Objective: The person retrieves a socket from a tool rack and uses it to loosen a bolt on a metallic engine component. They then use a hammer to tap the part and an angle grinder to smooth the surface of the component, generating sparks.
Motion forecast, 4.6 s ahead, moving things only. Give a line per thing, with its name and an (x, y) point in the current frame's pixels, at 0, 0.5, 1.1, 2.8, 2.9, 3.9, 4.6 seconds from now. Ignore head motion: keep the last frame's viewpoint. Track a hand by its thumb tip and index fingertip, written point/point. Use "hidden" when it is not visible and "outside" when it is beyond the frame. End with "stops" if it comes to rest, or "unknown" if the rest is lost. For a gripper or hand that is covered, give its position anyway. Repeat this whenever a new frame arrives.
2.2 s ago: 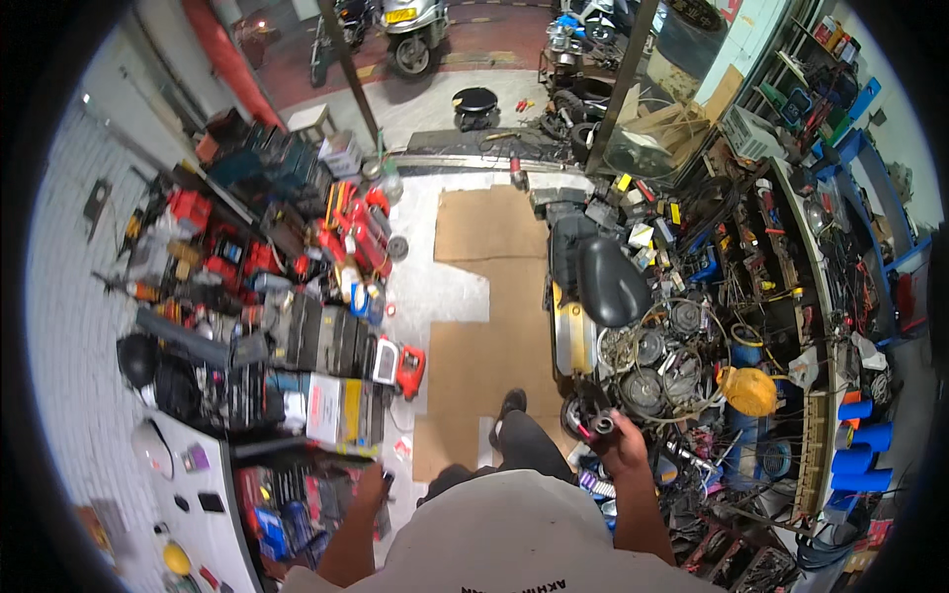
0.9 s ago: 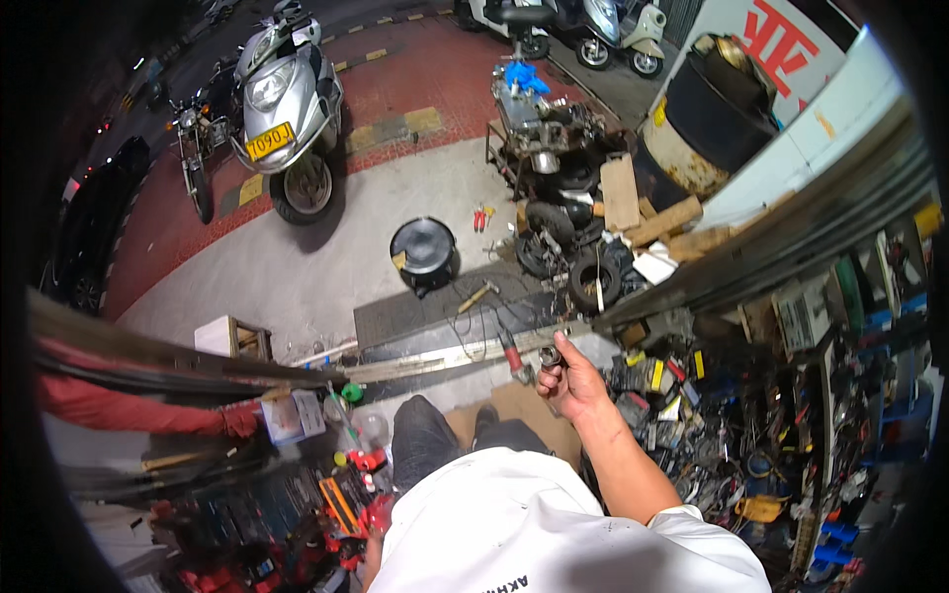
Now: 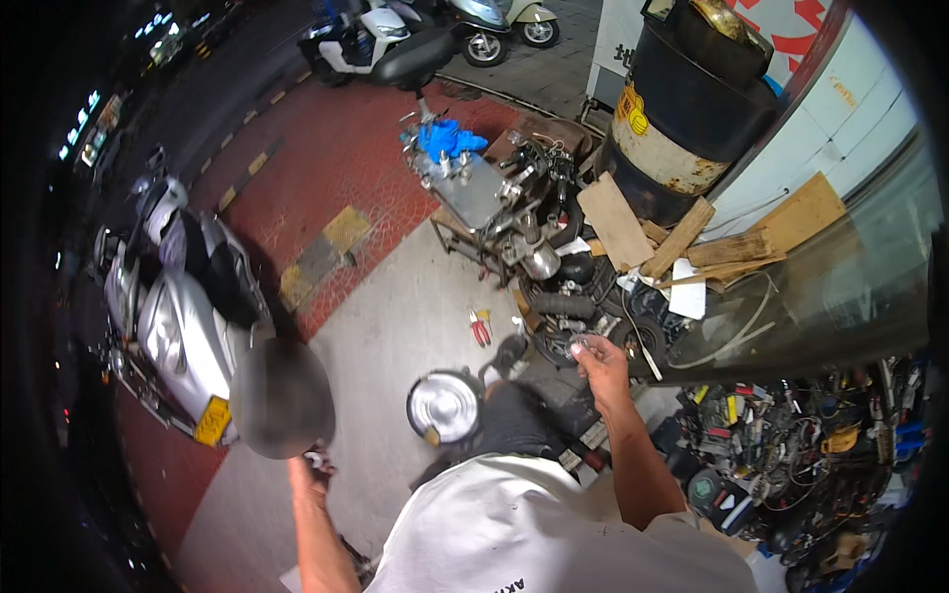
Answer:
chrome socket: (577, 350) (539, 213) (528, 216) hidden hidden (528, 217) (552, 380)
chrome deep socket: (314, 460) (466, 320) (490, 272) (499, 282) (499, 282) (498, 279) (512, 229)
left hand: (309, 444)/(317, 445) (478, 306)/(479, 315) (499, 257)/(507, 267) (502, 270)/(506, 276) (503, 270)/(506, 276) (500, 270)/(506, 272) (512, 228)/(513, 229)
right hand: (575, 347)/(576, 343) (535, 220)/(543, 210) (523, 219)/(536, 218) (522, 209)/(534, 209) (522, 209)/(533, 209) (522, 215)/(541, 217) (552, 377)/(553, 380)

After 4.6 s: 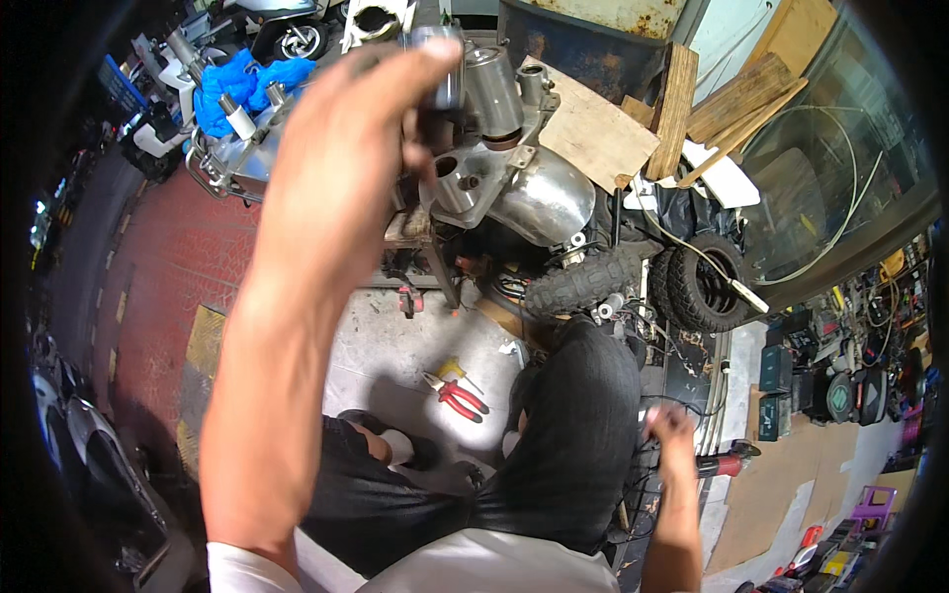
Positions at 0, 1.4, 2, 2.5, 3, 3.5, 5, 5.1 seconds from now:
chrome deep socket: (439, 67) (479, 36) (473, 32) (463, 36) (455, 37) (444, 44) (442, 60) (464, 54)
ball-peen hammer: hidden hidden hidden hidden hidden hidden (679, 310) (742, 155)
left hand: (439, 45)/(439, 78) (488, 39)/(452, 54) (471, 41)/(430, 49) (475, 44)/(430, 54) (473, 37)/(434, 48) (464, 47)/(431, 49) (494, 54)/(453, 56) (485, 60)/(445, 62)
right hand: (650, 414)/(654, 419) (601, 456)/(601, 449) (603, 453)/(601, 448) (600, 453)/(599, 451) (583, 484)/(581, 473) (595, 469)/(582, 467) (687, 346)/(690, 332) (741, 203)/(736, 169)

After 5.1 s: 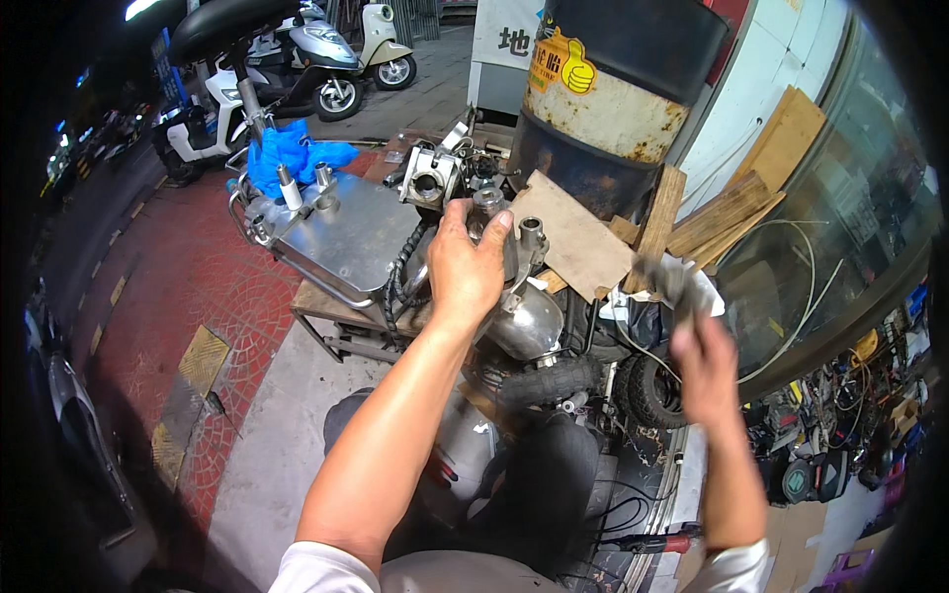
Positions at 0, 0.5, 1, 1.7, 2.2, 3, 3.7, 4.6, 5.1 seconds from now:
chrome deep socket: (488, 205) (498, 204) (496, 198) (475, 191) (490, 197) (492, 202) (463, 190) (492, 204) (496, 206)
ball-peen hammer: (682, 301) (472, 90) (480, 114) (682, 201) (683, 222) (648, 55) (635, 113) (519, 156) (491, 158)
left hand: (502, 215)/(473, 205) (516, 216)/(486, 205) (508, 215)/(481, 206) (477, 195)/(482, 200) (502, 211)/(485, 205) (505, 216)/(475, 200) (478, 198)/(477, 199) (501, 213)/(473, 195) (503, 215)/(478, 197)
right hand: (672, 340)/(678, 310) (536, 86)/(563, 95) (541, 152)/(569, 144) (691, 201)/(698, 231) (693, 224)/(689, 214) (539, 26)/(553, 25) (655, 118)/(657, 99) (537, 157)/(538, 139) (547, 172)/(550, 151)

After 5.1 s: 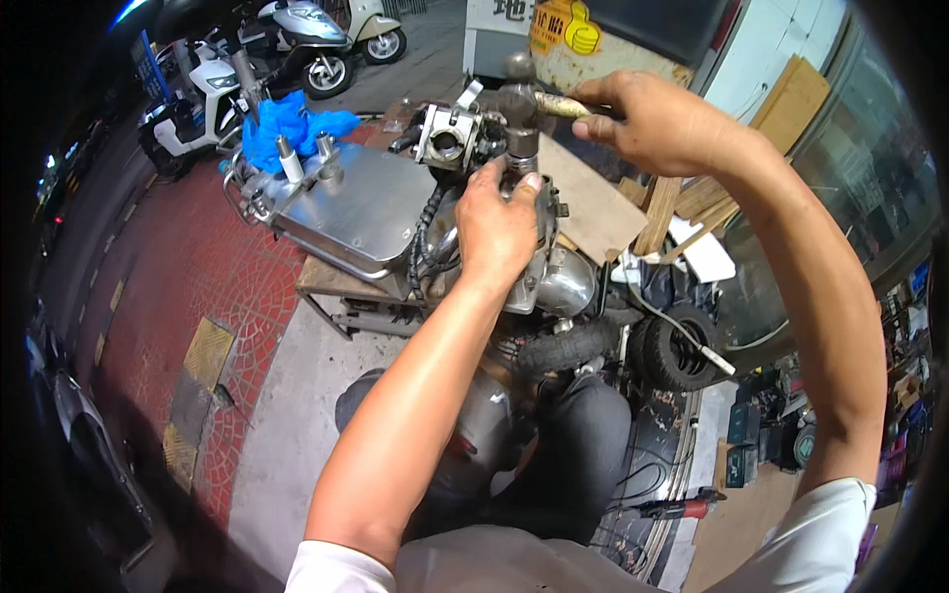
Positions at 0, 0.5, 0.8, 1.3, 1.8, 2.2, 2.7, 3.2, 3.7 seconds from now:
chrome deep socket: (520, 168) (492, 245) (622, 398) (687, 496) hidden hidden hidden hidden hidden
ball-peen hammer: (560, 107) (689, 442) (658, 526) outside stops
red and black angle grinder: (684, 508) (684, 508) (684, 508) (684, 508) (684, 508) (688, 510) (716, 499) (772, 393) (593, 310)
left hand: (529, 177)/(499, 159) (507, 273)/(498, 255) (632, 409)/(624, 403) (686, 509)/(693, 487) (696, 499)/(698, 475) (551, 405)/(549, 394) (573, 399)/(566, 385) (712, 482)/(733, 408) (562, 518)/(615, 380)
right hand: (584, 131)/(582, 111) (674, 458)/(684, 444) (635, 578)/(637, 580) (666, 550)/(653, 535) (651, 528)/(651, 534) (668, 501)/(669, 509) (714, 491)/(711, 494) (819, 437)/(807, 399) (773, 343)/(735, 273)

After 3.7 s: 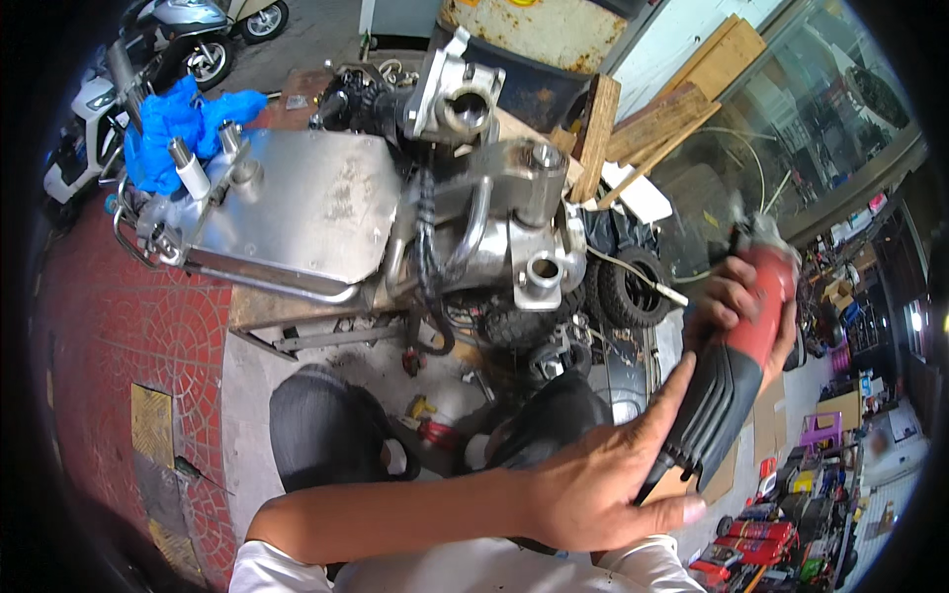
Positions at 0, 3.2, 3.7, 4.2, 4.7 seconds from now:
left hand: (695, 505)/(682, 368) (109, 377)/(99, 361) (118, 392)/(97, 363) (153, 372)/(115, 356) (175, 380)/(111, 351)
right hand: (802, 316)/(761, 253) (671, 324)/(684, 300) (673, 302)/(673, 283) (673, 302)/(670, 283) (673, 305)/(675, 290)

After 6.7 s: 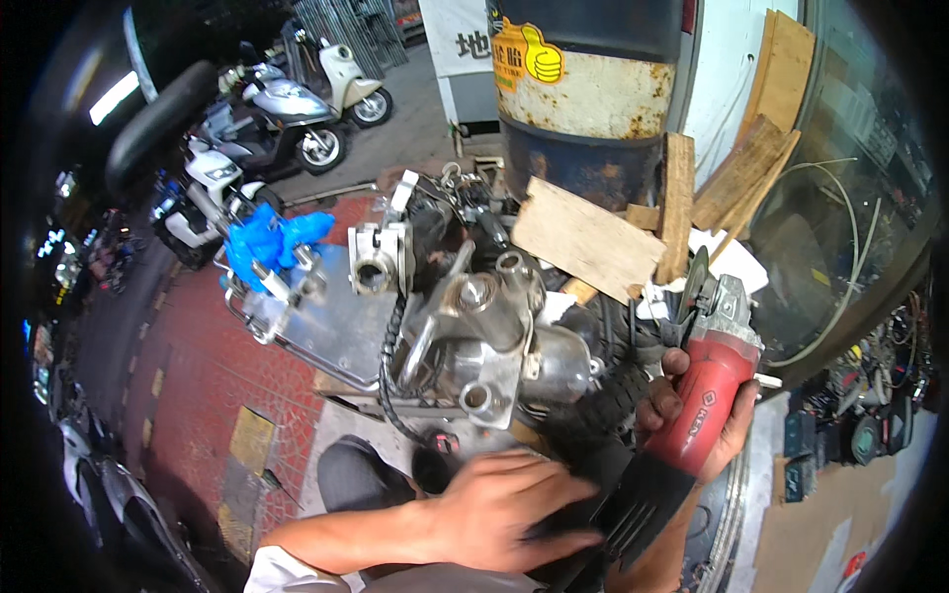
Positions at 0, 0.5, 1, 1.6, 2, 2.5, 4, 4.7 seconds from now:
red and black angle grinder: (690, 415) (620, 372) (614, 377) (603, 356) (588, 359) (577, 369) (608, 340) (574, 349)
left hand: (592, 540)/(583, 489) (507, 420)/(490, 413) (500, 406)/(481, 403) (527, 486)/(514, 428) (501, 489)/(498, 436) (492, 500)/(500, 430) (543, 491)/(553, 390) (568, 429)/(618, 423)
right hand: (765, 388)/(695, 342) (669, 353)/(618, 312) (653, 344)/(620, 318) (642, 309)/(636, 289) (628, 305)/(632, 285) (612, 317)/(606, 299) (632, 274)/(628, 246) (545, 228)/(549, 226)

